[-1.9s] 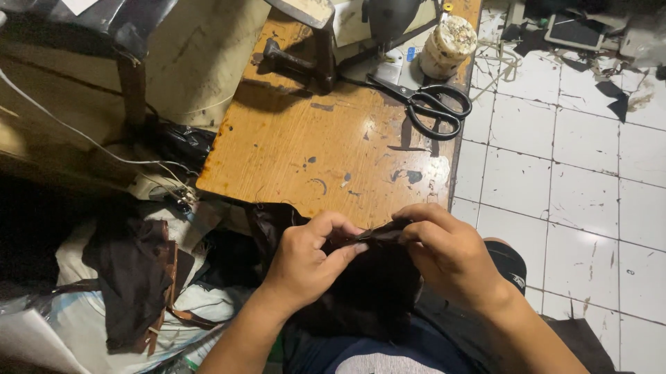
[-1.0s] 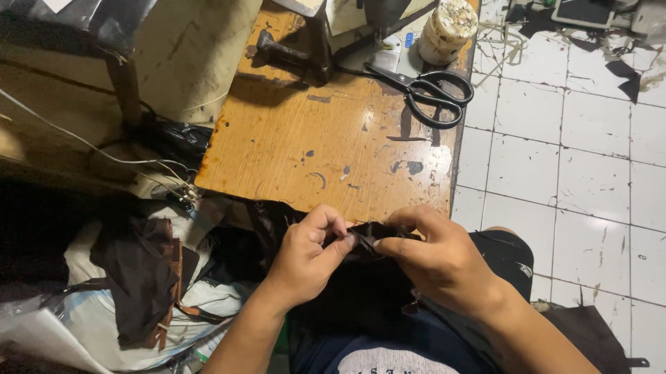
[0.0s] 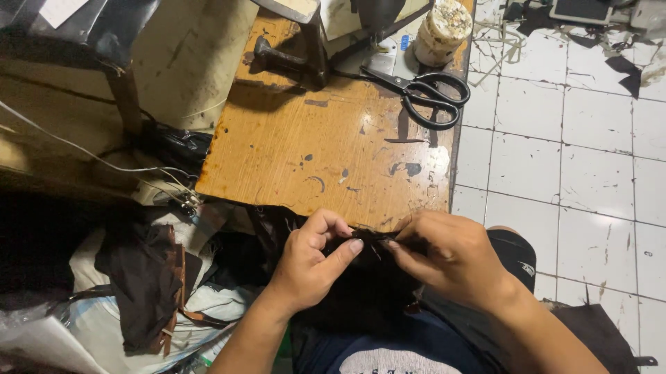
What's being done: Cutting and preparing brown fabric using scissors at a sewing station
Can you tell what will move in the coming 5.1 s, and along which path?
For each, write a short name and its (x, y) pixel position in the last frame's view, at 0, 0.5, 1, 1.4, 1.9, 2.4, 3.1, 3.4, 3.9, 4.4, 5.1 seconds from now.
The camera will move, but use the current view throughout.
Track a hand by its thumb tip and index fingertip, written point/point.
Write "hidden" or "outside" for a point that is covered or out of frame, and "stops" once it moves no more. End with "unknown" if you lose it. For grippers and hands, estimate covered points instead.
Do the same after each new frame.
dark brown fabric piece: (359, 283) (362, 285) (370, 284) (376, 286) (377, 289) (377, 287) (371, 275) (370, 272) (372, 276) stops
left hand: (356, 243)/(347, 235) (371, 251)/(368, 224) (370, 250)/(371, 240) (370, 252)/(369, 242) (370, 256)/(365, 248) (370, 252)/(368, 244) (361, 239)/(367, 231) (346, 233)/(356, 227) (371, 247)/(364, 244) (367, 252)/(373, 254) (365, 255)/(374, 257)
right hand: (389, 247)/(403, 247) (393, 244)/(407, 223) (410, 243)/(410, 230) (414, 247)/(416, 241) (418, 248)/(420, 244) (416, 242)/(419, 238) (416, 228)/(419, 230) (416, 230)/(419, 230) (418, 231)/(423, 232) (422, 228)/(426, 226) (425, 230)/(427, 222)

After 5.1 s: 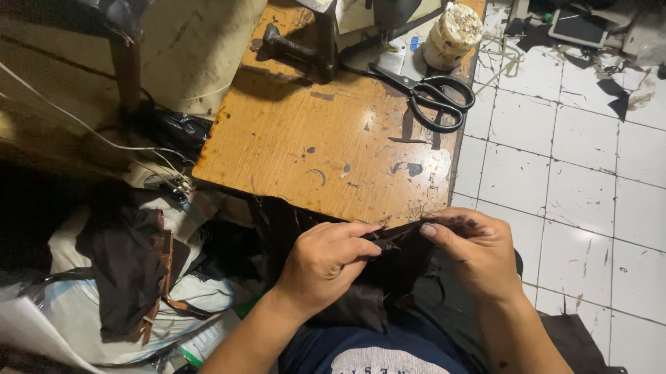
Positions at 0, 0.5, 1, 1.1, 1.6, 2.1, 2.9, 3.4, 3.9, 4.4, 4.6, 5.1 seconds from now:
dark brown fabric piece: (369, 275) (368, 274) (375, 280) (376, 279) (386, 280) (385, 293) (383, 286) (377, 285) (377, 292) (374, 289) (383, 291) (394, 293)
black-handled scissors: (424, 96) (424, 96) (424, 96) (424, 96) (424, 96) (424, 96) (424, 96) (425, 95) (420, 93) (457, 191) (465, 247) (462, 265)
left hand: (366, 251)/(376, 252) (360, 247)/(369, 245) (384, 253)/(378, 244) (389, 249)/(374, 243) (390, 252)/(390, 224) (417, 267)/(415, 251) (398, 261)/(396, 258) (371, 252)/(370, 252) (377, 255)/(374, 254) (379, 243)/(377, 238) (389, 245)/(387, 242) (401, 256)/(401, 254)
right hand: (425, 230)/(428, 222) (422, 233)/(428, 227) (420, 233)/(427, 233) (419, 236)/(427, 236) (426, 243)/(432, 244) (423, 259)/(426, 259) (423, 210)/(418, 216) (448, 132)/(439, 131) (450, 117)/(442, 109) (444, 207)/(451, 195) (462, 285)/(467, 234) (471, 313)/(475, 248)

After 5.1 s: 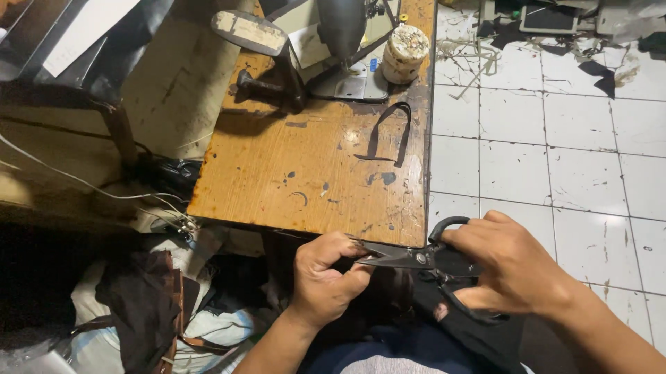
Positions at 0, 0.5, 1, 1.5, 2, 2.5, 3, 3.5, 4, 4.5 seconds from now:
dark brown fabric piece: (366, 296) (368, 295) (366, 292) (362, 294) (364, 295) (366, 295) (365, 293) (355, 288) (346, 301) (337, 311)
black-handled scissors: (432, 262) (431, 261) (434, 256) (419, 255) (420, 256) (420, 258) (420, 257) (396, 163) (374, 158) (374, 158)
left hand: (369, 260)/(369, 258) (373, 259)/(370, 261) (370, 257)/(367, 257) (363, 256)/(361, 250) (362, 254)/(358, 248) (364, 251)/(359, 252) (362, 249)/(359, 251) (354, 248)/(354, 246) (352, 249)/(356, 245) (322, 339)/(323, 262)
right hand: (443, 306)/(443, 244) (440, 308)/(442, 245) (449, 288)/(447, 246) (418, 297)/(424, 237) (417, 296)/(428, 239) (424, 295)/(431, 243) (425, 292)/(431, 243) (401, 181)/(414, 164) (356, 279)/(359, 261) (398, 341)/(395, 330)

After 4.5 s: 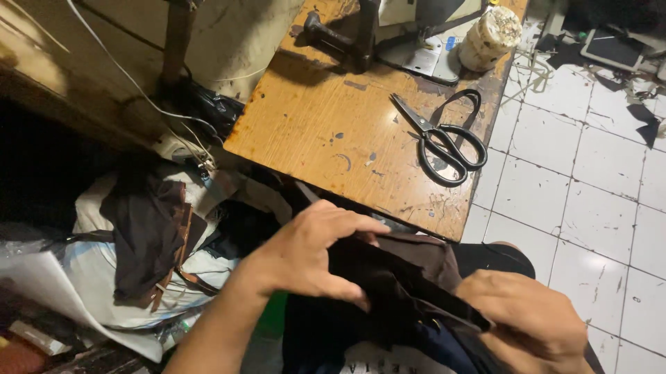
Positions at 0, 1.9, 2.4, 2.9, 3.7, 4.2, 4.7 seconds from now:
dark brown fabric piece: (395, 283) (568, 312) (533, 300) (463, 262) (465, 252) (467, 256) (460, 260)
left hand: (367, 306)/(383, 230) (411, 251)/(412, 245) (379, 227)/(372, 209) (297, 209)/(302, 200) (343, 236)/(336, 228) (333, 231)/(335, 225) (312, 227)/(315, 220)

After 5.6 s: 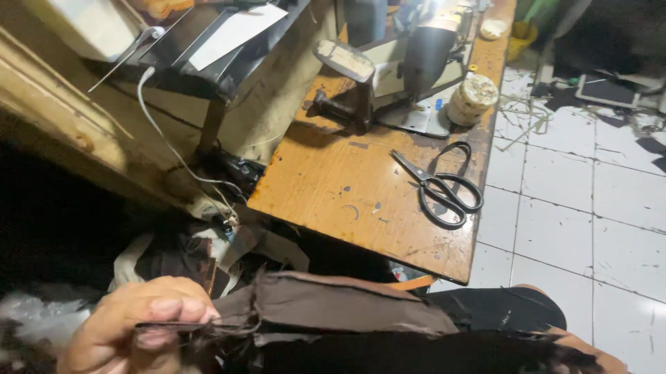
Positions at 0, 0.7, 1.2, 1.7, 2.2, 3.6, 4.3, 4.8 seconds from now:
dark brown fabric piece: (364, 327) (379, 314) (386, 328) (378, 306) (369, 296) (374, 299) (374, 296) (366, 292)
black-handled scissors: (437, 188) (437, 188) (437, 188) (437, 188) (434, 185) (450, 280) (455, 271) (436, 202)
left hand: (166, 342)/(179, 305) (328, 273)/(328, 266) (410, 290)/(412, 283) (411, 280)/(412, 274) (388, 265)/(387, 262) (397, 275)/(396, 268) (395, 266)/(392, 265) (380, 256)/(379, 255)
right hand: (559, 343)/(567, 344) (467, 337)/(466, 318) (446, 304)/(435, 274) (424, 263)/(421, 260) (450, 213)/(456, 208) (457, 315)/(465, 260) (465, 298)/(468, 255) (438, 217)/(451, 201)

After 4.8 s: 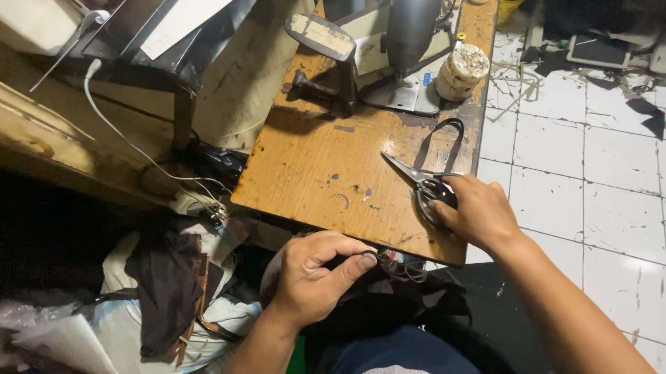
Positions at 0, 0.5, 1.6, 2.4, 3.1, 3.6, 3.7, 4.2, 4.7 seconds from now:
dark brown fabric piece: (359, 296) (362, 303) (349, 294) (348, 299) (341, 293) (331, 287) (326, 288) (358, 196) (354, 208)
black-handled scissors: (429, 187) (422, 187) (422, 187) (535, 186) (435, 179) stops
narrow brown fabric strip: (441, 138) (441, 138) (441, 138) (493, 134) hidden hidden hidden hidden hidden
left hand: (372, 257)/(371, 255) (382, 265)/(384, 239) (367, 358)/(366, 307) (292, 345)/(292, 320) (284, 311)/(274, 295) (266, 287)/(257, 277) (251, 282)/(243, 273) (357, 101)/(350, 80) (322, 130)/(310, 109)
right hand: (432, 202)/(444, 184) (383, 268)/(391, 268) (386, 343)/(367, 325) (527, 211)/(539, 223) (435, 252)/(425, 218) (429, 303)/(426, 295) (429, 313)/(427, 304) (418, 248)/(410, 246) (451, 205)/(458, 188)

